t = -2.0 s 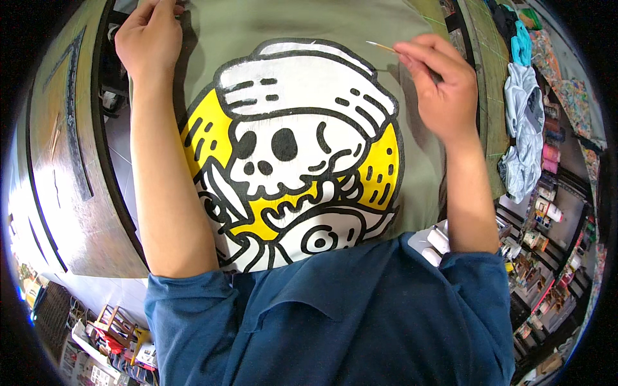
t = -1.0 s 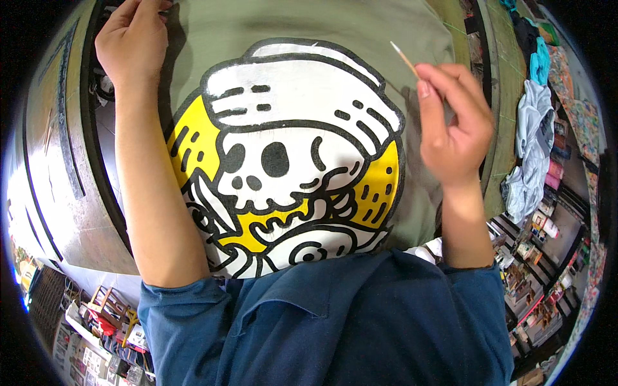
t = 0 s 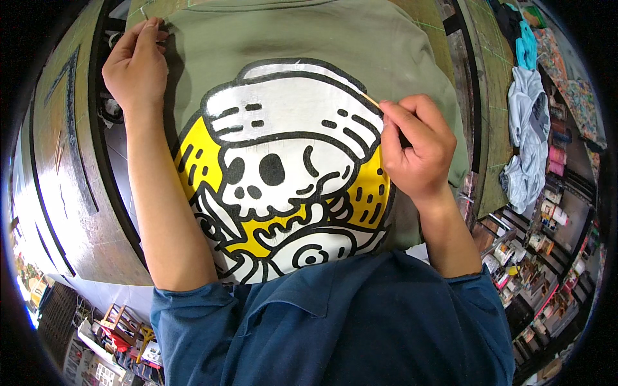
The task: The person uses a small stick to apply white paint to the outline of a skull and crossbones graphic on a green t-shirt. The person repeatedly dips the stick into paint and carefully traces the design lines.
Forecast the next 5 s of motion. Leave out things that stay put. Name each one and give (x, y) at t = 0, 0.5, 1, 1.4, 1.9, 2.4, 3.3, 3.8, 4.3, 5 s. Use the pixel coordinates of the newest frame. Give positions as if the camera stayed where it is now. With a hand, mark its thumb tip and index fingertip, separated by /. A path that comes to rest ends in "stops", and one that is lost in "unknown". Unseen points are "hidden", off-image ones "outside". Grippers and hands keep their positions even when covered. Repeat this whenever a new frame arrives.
thin wooden stick with white tip: (372, 100) (372, 97) (372, 94) (364, 93) (363, 95) (360, 91) (365, 90) (368, 96) (367, 97) (372, 99)

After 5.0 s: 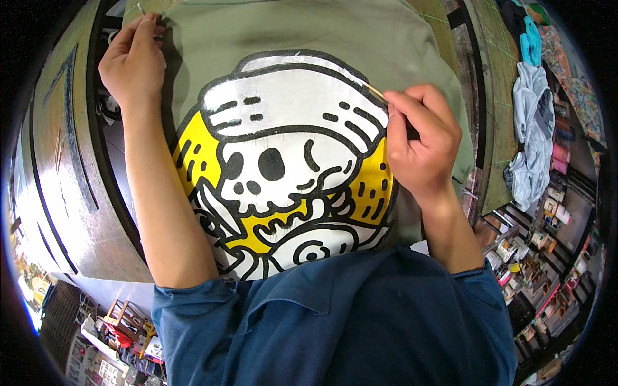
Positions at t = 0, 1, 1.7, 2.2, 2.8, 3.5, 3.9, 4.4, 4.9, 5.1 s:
thin wooden stick with white tip: (375, 92) (370, 96) (414, 59) (419, 63) (422, 72) (417, 65) (431, 66) (322, 184) (300, 182) (300, 182)
short stick with blob of white paint: (142, 10) (140, 14) (123, 22) hidden hidden hidden hidden hidden hidden hidden
left hand: (150, 18)/(153, 15) (147, 21)/(152, 17) (131, 26)/(134, 21) (151, 16)/(150, 14) (151, 14)/(159, 15) (153, 13)/(157, 15) (154, 11)/(161, 12) (151, 7)/(158, 6) stops
right hand: (394, 106)/(388, 95) (393, 112)/(387, 102) (416, 81)/(415, 69) (422, 85)/(420, 70) (425, 91)/(422, 83) (419, 86)/(419, 76) (426, 96)/(425, 82) (337, 194)/(328, 186) (320, 197)/(312, 189) (320, 196)/(311, 188)

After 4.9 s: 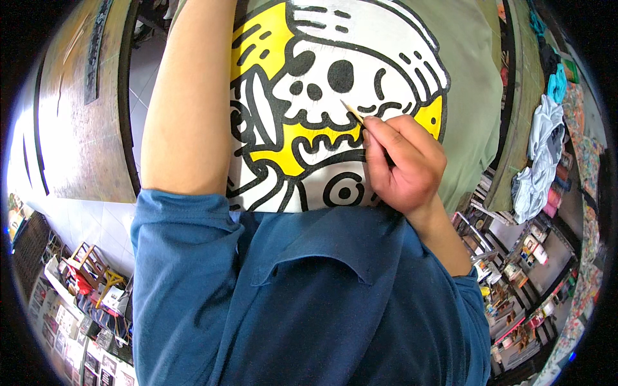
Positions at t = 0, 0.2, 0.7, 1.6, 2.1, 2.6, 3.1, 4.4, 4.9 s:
thin wooden stick with white tip: (353, 112) (354, 112) (351, 111) (353, 111) (350, 114) (346, 118) (457, 90) (447, 97) (446, 96)
right hand: (367, 134)/(367, 120) (367, 133)/(367, 119) (365, 137)/(363, 120) (365, 135)/(363, 120) (357, 150)/(359, 139) (361, 146)/(357, 129) (459, 110)/(462, 100) (450, 114)/(454, 109) (450, 113)/(454, 108)

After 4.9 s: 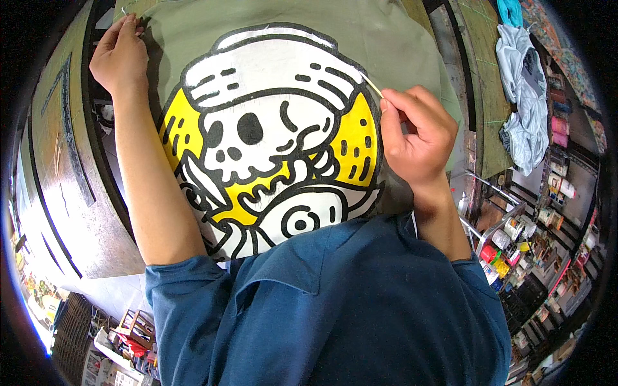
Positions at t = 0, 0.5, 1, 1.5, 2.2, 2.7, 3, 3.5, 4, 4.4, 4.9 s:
thin wooden stick with white tip: (373, 86) (372, 88) (372, 90) (372, 93) (370, 89) (384, 76) (339, 96) (360, 22) (340, 45) (336, 46) (334, 48)
left hand: (130, 19)/(132, 16) (129, 19)/(131, 16) (130, 19)/(132, 16) (130, 18)/(132, 15) (130, 18)/(129, 16) (134, 15)/(139, 13) (133, 13)/(142, 14) (137, 15)/(145, 14) (129, 23)/(130, 19) stops
right hand: (385, 102)/(385, 95) (387, 102)/(384, 95) (387, 104)/(386, 99) (389, 105)/(387, 99) (383, 99)/(381, 93) (394, 92)/(393, 83) (355, 112)/(352, 100) (378, 35)/(374, 24) (361, 54)/(357, 47) (353, 54)/(348, 47) (351, 55)/(346, 49)

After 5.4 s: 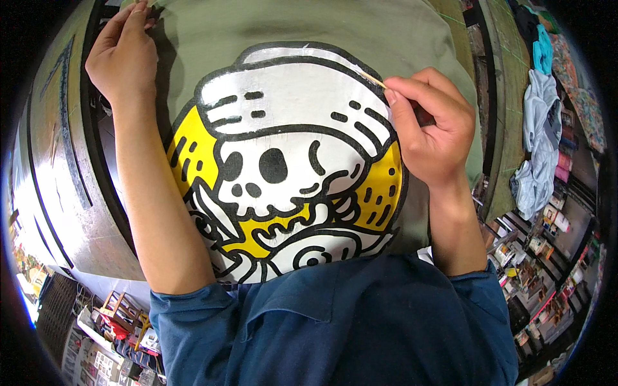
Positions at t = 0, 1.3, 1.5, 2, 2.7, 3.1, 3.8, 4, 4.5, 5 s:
thin wooden stick with white tip: (375, 81) (380, 81) (387, 79) (385, 85) (389, 89) (393, 89) (393, 91) (393, 89) (393, 88) (384, 83)
right hand: (390, 92)/(388, 84) (395, 91)/(392, 84) (405, 93)/(403, 86) (403, 94)/(401, 89) (408, 97)/(405, 95) (412, 96)/(406, 91) (412, 97)/(407, 94) (411, 95)/(407, 95) (415, 96)/(408, 94) (403, 92)/(397, 86)

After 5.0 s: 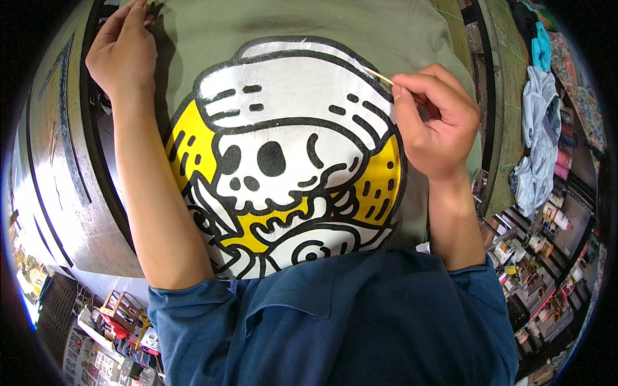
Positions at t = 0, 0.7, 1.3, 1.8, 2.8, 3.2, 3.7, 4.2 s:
thin wooden stick with white tip: (381, 77) (372, 69) (373, 65) (411, 54) (527, 202) (541, 214) (532, 241) (533, 237)
short stick with blob of white paint: hidden hidden outside outside (517, 269) (523, 186) (533, 193) (520, 167)
left hand: (138, 7)/(137, 3) (139, 6)/(139, 1) (146, 4)/(149, 2) outside (459, 314)/(490, 280) (451, 258)/(468, 200) (465, 277)/(497, 184) (460, 264)/(476, 162)
right hand: (401, 85)/(394, 80) (390, 83)/(385, 73) (393, 78)/(391, 72) (425, 75)/(424, 63) (524, 203)/(558, 226) (521, 220)/(562, 255) (517, 239)/(556, 282) (514, 234)/(557, 280)

